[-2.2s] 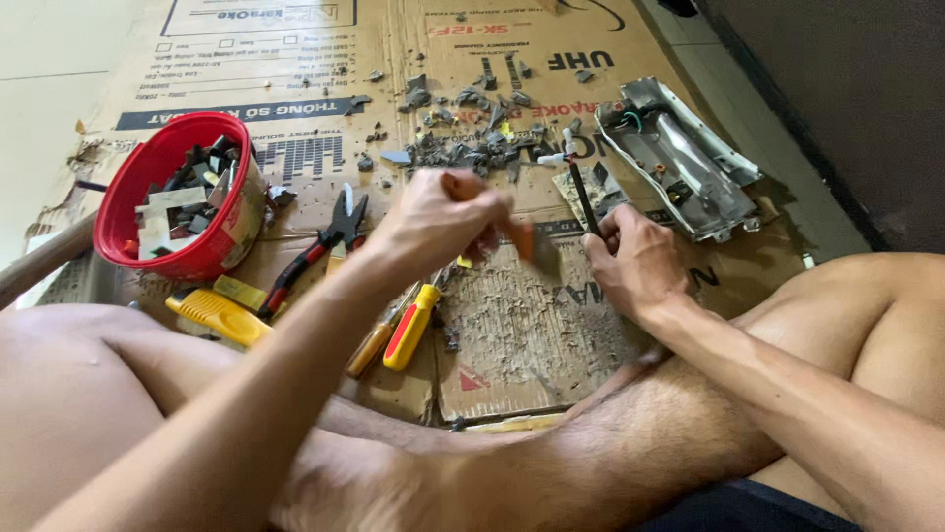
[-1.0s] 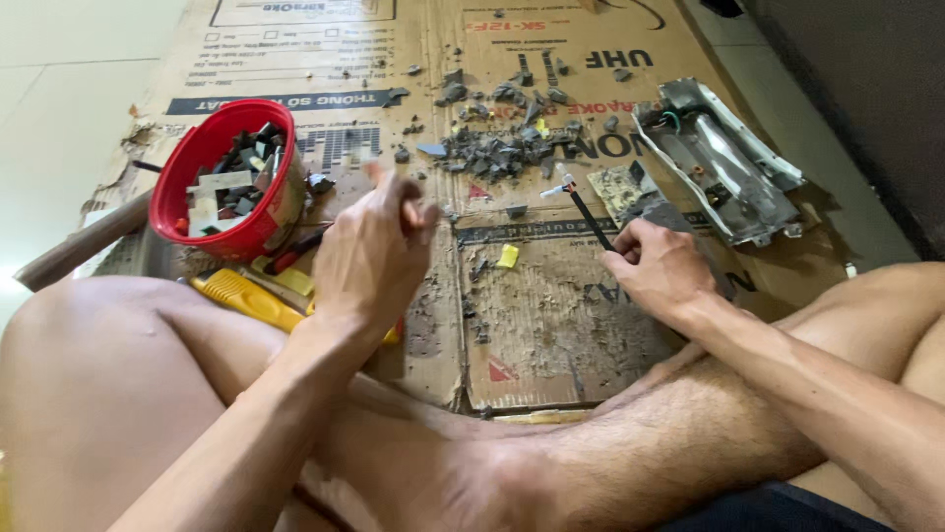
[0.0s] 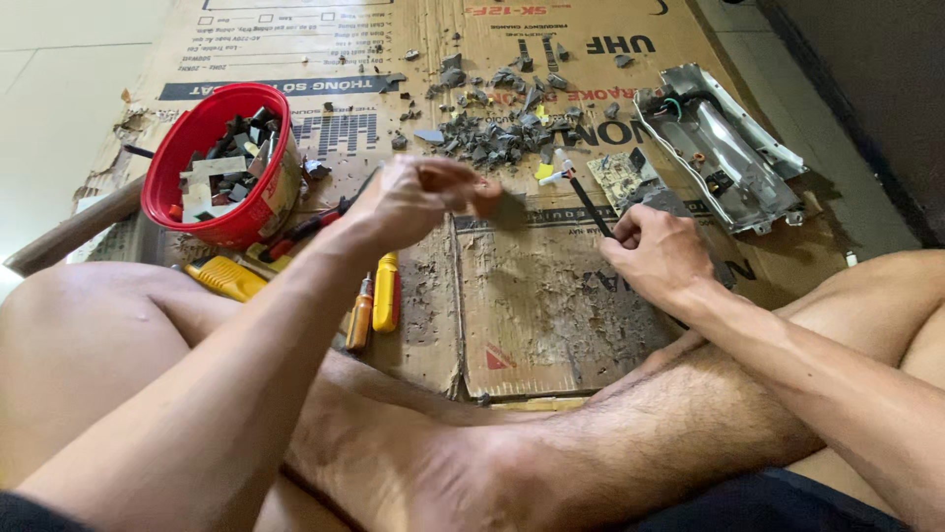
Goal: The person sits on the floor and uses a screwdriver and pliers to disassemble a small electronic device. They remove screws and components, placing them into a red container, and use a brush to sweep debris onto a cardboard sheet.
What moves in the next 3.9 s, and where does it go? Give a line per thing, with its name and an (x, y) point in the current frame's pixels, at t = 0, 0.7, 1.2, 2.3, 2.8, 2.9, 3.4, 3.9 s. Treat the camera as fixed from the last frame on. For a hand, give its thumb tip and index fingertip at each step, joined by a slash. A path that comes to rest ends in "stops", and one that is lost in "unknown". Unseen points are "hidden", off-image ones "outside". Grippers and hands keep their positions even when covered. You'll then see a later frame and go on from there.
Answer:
paintbrush with orange handle: (484, 197) (409, 167) (351, 205) stops
circuit board with gray potting: (639, 192) (639, 192) (562, 242) (557, 248) stops
black cable with white connectors: (596, 219) (585, 327) stops
scraper knife with yellow handle: (320, 277) (320, 277) (320, 277) (320, 277) (344, 277) (349, 277) (372, 278) (449, 259)
left hand: (467, 186)/(474, 183) (427, 178)/(431, 166) (399, 290)/(358, 253) (412, 282)/(384, 272) (385, 249)/(367, 241) (345, 244)/(329, 232) (405, 263)/(400, 254) (460, 254)/(466, 242)
right hand: (604, 247)/(615, 242) (606, 221)/(649, 187) (584, 293)/(598, 220) (564, 278)/(591, 221) (565, 278)/(589, 220) (566, 280)/(590, 221) (563, 277)/(589, 220) (550, 275)/(583, 221)

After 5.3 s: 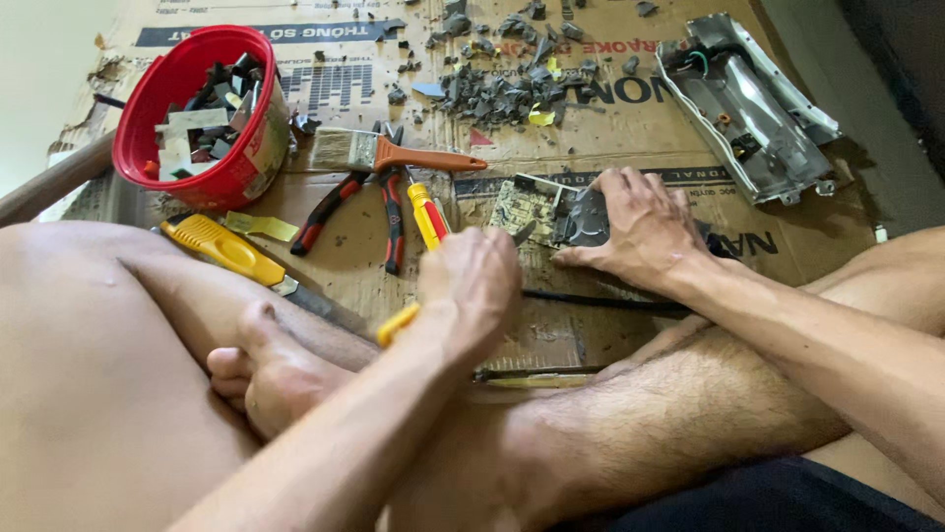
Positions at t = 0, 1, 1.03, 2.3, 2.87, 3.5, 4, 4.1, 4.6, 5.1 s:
scraper knife with yellow handle: (455, 285) (424, 228) (417, 226) (434, 222) (441, 255) (459, 282) (457, 275) (466, 282) (446, 282) (440, 249)
left hand: (500, 266)/(490, 275) (500, 238)/(459, 255) (504, 243)/(462, 260) (492, 233)/(468, 254) (508, 251)/(483, 267) (526, 264)/(502, 274) (521, 274)/(498, 283) (527, 268)/(510, 285) (489, 259)/(481, 276) (479, 229)/(464, 243)
right hand: (559, 252)/(600, 190) (571, 265)/(577, 197) (572, 263)/(577, 198) (568, 269)/(578, 198) (568, 271)/(581, 199) (566, 269)/(581, 198) (568, 273)/(582, 199) (575, 267)/(580, 198) (562, 271)/(576, 197) (558, 268)/(582, 201)

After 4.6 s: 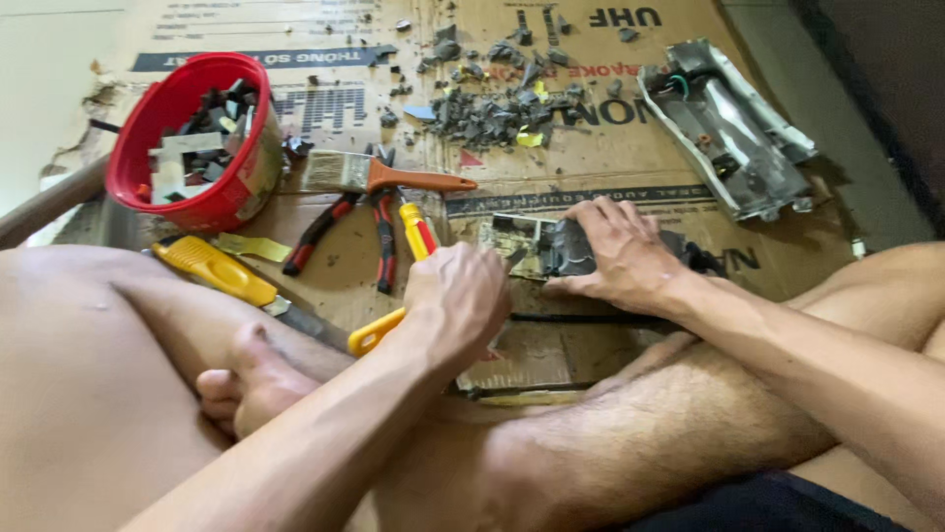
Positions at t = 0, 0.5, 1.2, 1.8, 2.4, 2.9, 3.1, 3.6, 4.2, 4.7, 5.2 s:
scraper knife with yellow handle: (440, 300) (433, 267) (463, 303) (479, 305) (472, 303) (493, 303) (503, 297) (492, 327) stops
left hand: (482, 277)/(474, 294) (472, 247)/(457, 261) (492, 280)/(476, 296) (493, 277)/(480, 287) (496, 283)/(486, 294) (513, 265)/(525, 277) (521, 255)/(524, 261) (532, 295)/(524, 310) (534, 297)/(518, 316) (518, 296)/(496, 309) (509, 289)/(504, 305)
right hand: (553, 288)/(566, 216) (549, 285)/(572, 219) stops

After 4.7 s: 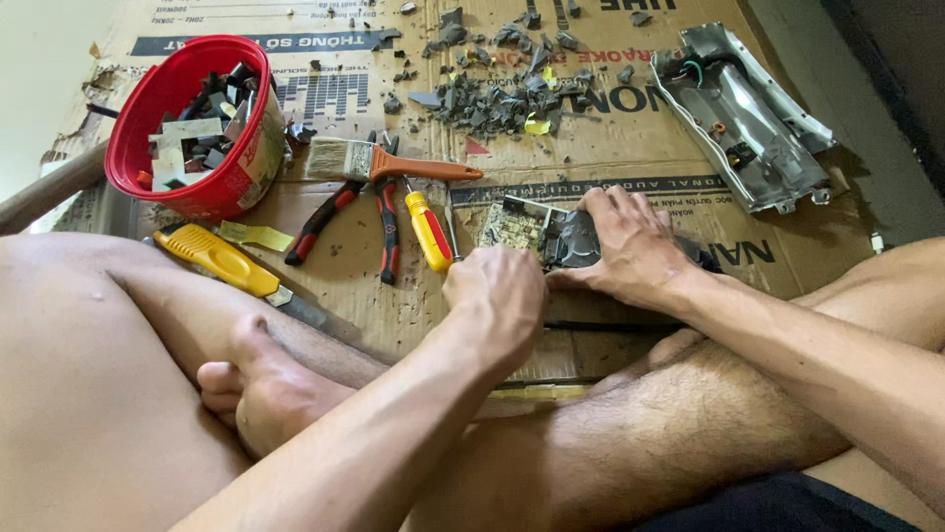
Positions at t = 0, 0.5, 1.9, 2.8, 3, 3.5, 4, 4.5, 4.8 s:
scraper knife with yellow handle: (499, 325) (499, 323) (490, 305) (490, 290) (473, 298) (506, 310) (512, 297) (507, 314) (369, 227)
left hand: (521, 289)/(498, 302) (511, 282)/(506, 298) (516, 282)/(510, 298) (532, 254)/(516, 278) (517, 262)/(514, 282) (541, 262)/(523, 275) (558, 258)/(552, 283) (516, 274)/(507, 283) (406, 237)/(390, 217)

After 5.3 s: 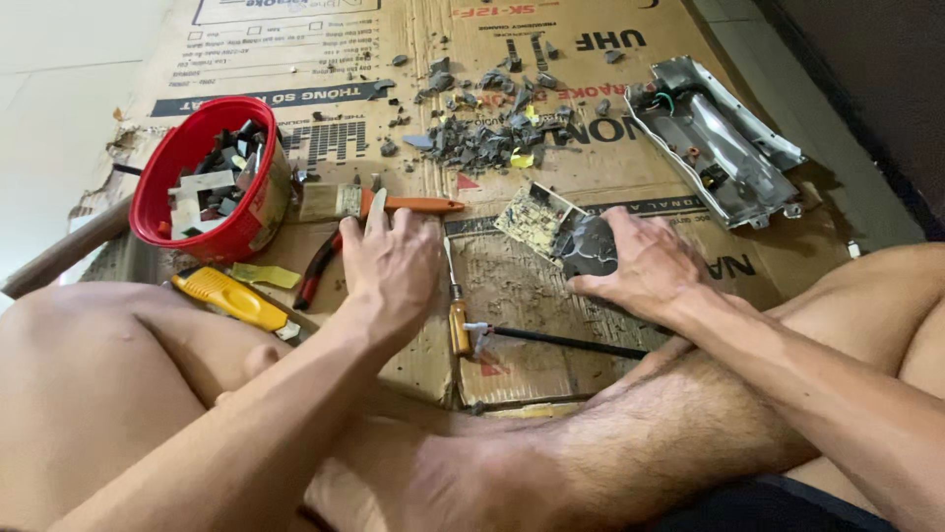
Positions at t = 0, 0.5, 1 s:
paintbrush with orange handle: (372, 202) (370, 208) (489, 207)
circuit board with gray potting: (565, 236) (568, 238) (553, 269)
scraper knife with yellow handle: (372, 244) (297, 279) (297, 279)
left hand: (413, 263)/(419, 251) (435, 238)/(410, 223) (506, 175)/(498, 202)
right hand: (572, 286)/(603, 234) (572, 293)/(604, 234) (571, 316)/(584, 247)

